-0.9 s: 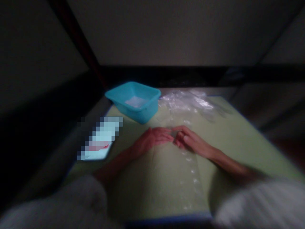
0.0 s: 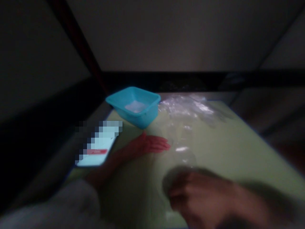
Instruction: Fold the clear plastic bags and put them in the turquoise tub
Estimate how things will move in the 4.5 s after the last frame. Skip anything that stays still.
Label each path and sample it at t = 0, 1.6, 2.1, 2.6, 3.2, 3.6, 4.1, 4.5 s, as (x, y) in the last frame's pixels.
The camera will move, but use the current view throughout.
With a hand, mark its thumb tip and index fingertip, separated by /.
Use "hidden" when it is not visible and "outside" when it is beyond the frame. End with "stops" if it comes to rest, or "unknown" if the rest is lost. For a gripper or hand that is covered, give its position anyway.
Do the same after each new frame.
clear plastic bag: (174, 162) (174, 137) (173, 141) (173, 145) stops
left hand: (149, 133)/(167, 142) (158, 146)/(166, 142) unknown
right hand: (184, 223)/(182, 218) (194, 129)/(195, 122) (187, 145)/(188, 131) (185, 158)/(183, 136) (188, 142)/(185, 131) (188, 143)/(185, 137) (197, 157)/(195, 146) (196, 158)/(195, 144)

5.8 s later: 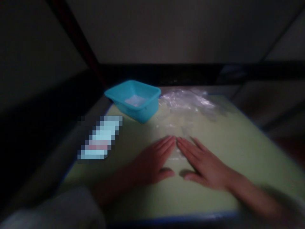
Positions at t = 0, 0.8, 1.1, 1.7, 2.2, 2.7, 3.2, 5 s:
left hand: (175, 176)/(180, 144) (174, 177)/(176, 145) (166, 146)/(168, 133) (166, 149)/(167, 133) (161, 150)/(161, 150) (158, 165)/(156, 160) (162, 168)/(160, 159) (160, 133)/(156, 134)
right hand: (183, 179)/(177, 144) (185, 179)/(175, 149) (176, 149)/(175, 129) (174, 155)/(173, 132) (192, 155)/(191, 156) (191, 160)/(195, 162) (194, 156)/(190, 157) (198, 130)/(202, 132)

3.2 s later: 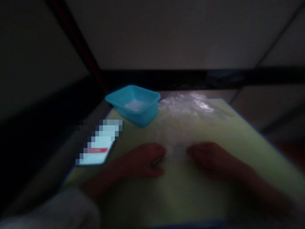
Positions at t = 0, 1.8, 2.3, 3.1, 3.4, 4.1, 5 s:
clear plastic bag: (175, 145) (177, 148) (175, 153) (174, 158) stops
left hand: (162, 173)/(160, 164) (160, 137)/(155, 138) (165, 150)/(162, 139) (151, 133)/(147, 121) (156, 139)/(157, 128) (165, 142)/(166, 136) (164, 142)/(164, 139)
right hand: (194, 161)/(190, 162) (198, 134)/(201, 137) (189, 135)/(193, 138) (200, 166)/(205, 168) (186, 170)/(179, 140) (188, 148)/(180, 147) (195, 171)/(196, 179)

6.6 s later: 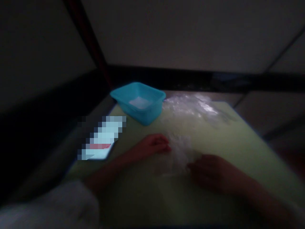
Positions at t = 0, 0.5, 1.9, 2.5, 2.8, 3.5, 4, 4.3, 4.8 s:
clear plastic bag: (175, 156) (175, 156) (174, 144) (176, 153) (176, 153) (177, 153) (178, 154) (177, 154) (177, 157)
left hand: (169, 147)/(168, 144) (169, 147)/(167, 144) (158, 141)/(155, 142) (165, 151)/(158, 151) (164, 151)/(159, 151) (165, 152)/(159, 151) (163, 162)/(160, 152) (159, 164)/(161, 147) (172, 159)/(177, 149)
right hand: (196, 177)/(190, 177) (195, 164)/(187, 163) (191, 142)/(191, 136) (195, 150)/(190, 141) (196, 151)/(191, 141) (193, 141)/(192, 144) (196, 144)/(190, 144) (199, 149)/(195, 149) (196, 161)/(195, 163)

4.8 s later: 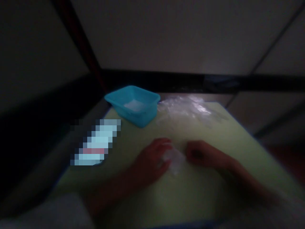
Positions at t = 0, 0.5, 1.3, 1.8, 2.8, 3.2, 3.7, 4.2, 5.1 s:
clear plastic bag: (173, 158) (166, 152) (166, 153) (167, 154) (167, 158) (167, 155) (170, 157) (170, 158) (172, 164)
left hand: (168, 160)/(173, 149) (177, 194)/(185, 161) (179, 197)/(187, 162) (177, 208)/(188, 173) (167, 160)/(172, 149) (180, 206)/(192, 169) outside/(196, 186) outside/(195, 180) (163, 175)/(172, 150)
right hand: (192, 160)/(191, 162) (192, 161)/(193, 169) (190, 162)/(191, 171) (193, 163)/(201, 171) (187, 173)/(187, 177) (187, 163)/(178, 157) (175, 196)/(156, 164) (164, 165)/(152, 149) (187, 158)/(182, 157)

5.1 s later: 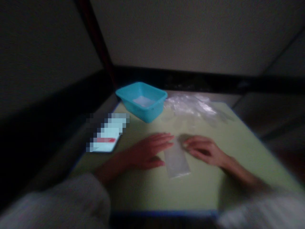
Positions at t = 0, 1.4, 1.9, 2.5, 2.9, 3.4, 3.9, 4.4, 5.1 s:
clear plastic bag: (176, 158) (176, 152) (175, 149) stops
left hand: (167, 167)/(176, 145) (173, 161)/(171, 136) (179, 202)/(192, 168) (180, 204)/(193, 169) (179, 204)/(194, 170) unknown
right hand: (191, 153)/(185, 152) (181, 159)/(178, 137) (190, 147)/(183, 139) (189, 146)/(182, 135) (188, 145)/(181, 135) (190, 145)/(182, 135) (190, 146)/(182, 140) (188, 146)/(180, 139) (188, 162)/(175, 151)

